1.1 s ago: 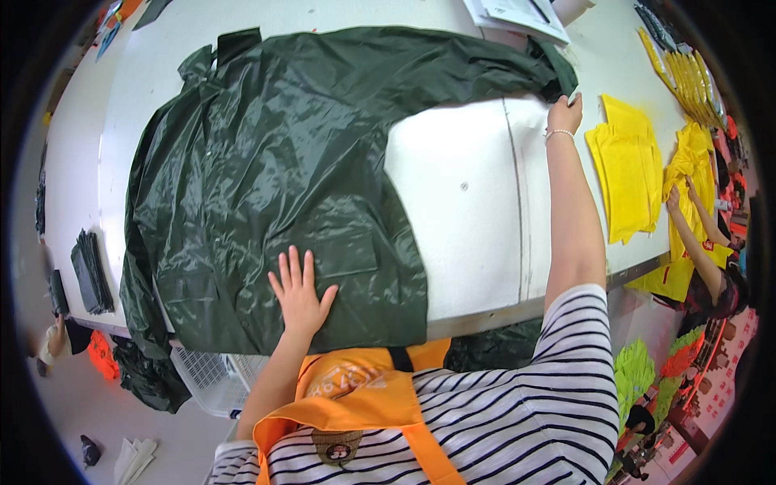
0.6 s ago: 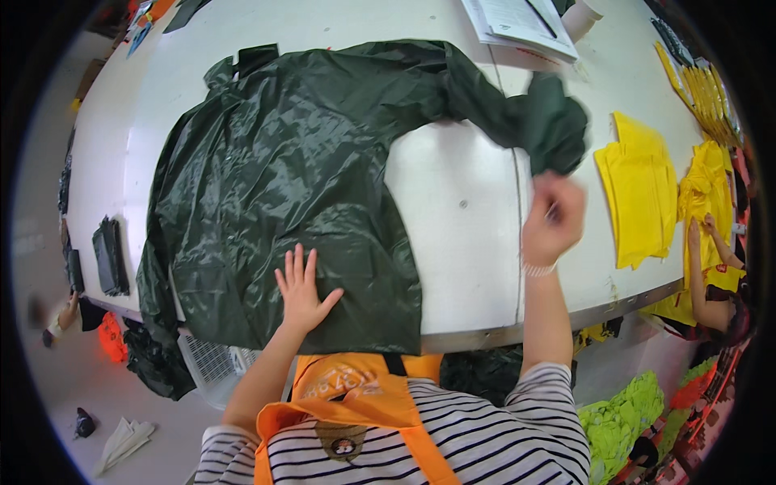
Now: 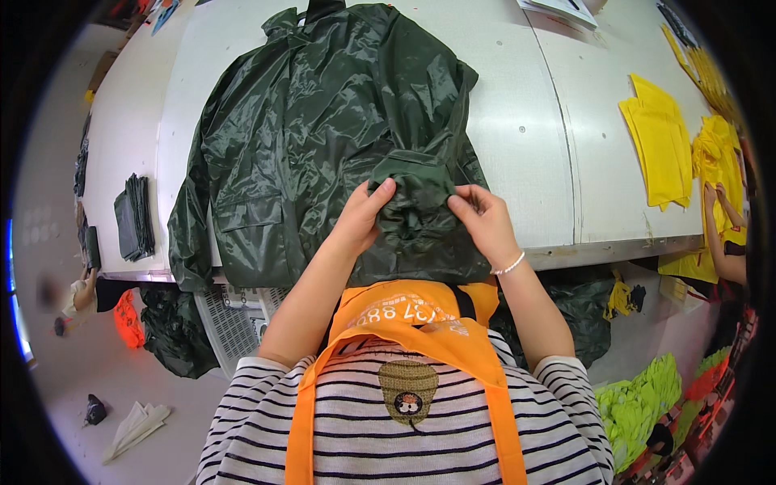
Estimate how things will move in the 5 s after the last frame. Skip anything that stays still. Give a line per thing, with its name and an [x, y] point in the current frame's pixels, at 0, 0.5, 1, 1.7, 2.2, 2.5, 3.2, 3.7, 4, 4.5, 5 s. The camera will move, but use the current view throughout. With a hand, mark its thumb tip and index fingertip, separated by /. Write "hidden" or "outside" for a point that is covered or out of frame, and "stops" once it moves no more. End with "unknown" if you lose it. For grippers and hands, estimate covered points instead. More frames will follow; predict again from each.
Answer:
dark green rain jacket: [333, 139] [317, 150] [308, 149] [310, 153] [309, 154] [309, 157] [309, 156] [309, 155] [313, 153] [302, 163] [301, 162]
small thread snips: hidden hidden hidden [445, 219] [446, 216] [447, 215] [441, 209] [461, 218] [474, 224] [496, 235] [462, 254]
left hand: [392, 182]/[404, 175] [413, 233]/[404, 195] [405, 221]/[410, 210] [417, 224]/[417, 209] [411, 206]/[413, 201] [420, 212]/[420, 208] [416, 208]/[420, 204] [391, 191]/[403, 173] [456, 255]/[449, 205] [417, 215]/[416, 204] [409, 211]/[401, 192]
right hand: [449, 202]/[453, 191] [440, 213]/[444, 176] [432, 216]/[429, 201] [435, 212]/[438, 203] [452, 213]/[461, 199] [433, 217]/[441, 204] [429, 210]/[435, 200] [436, 236]/[442, 222] [475, 166]/[481, 170] [444, 215]/[472, 219] [409, 249]/[442, 240]

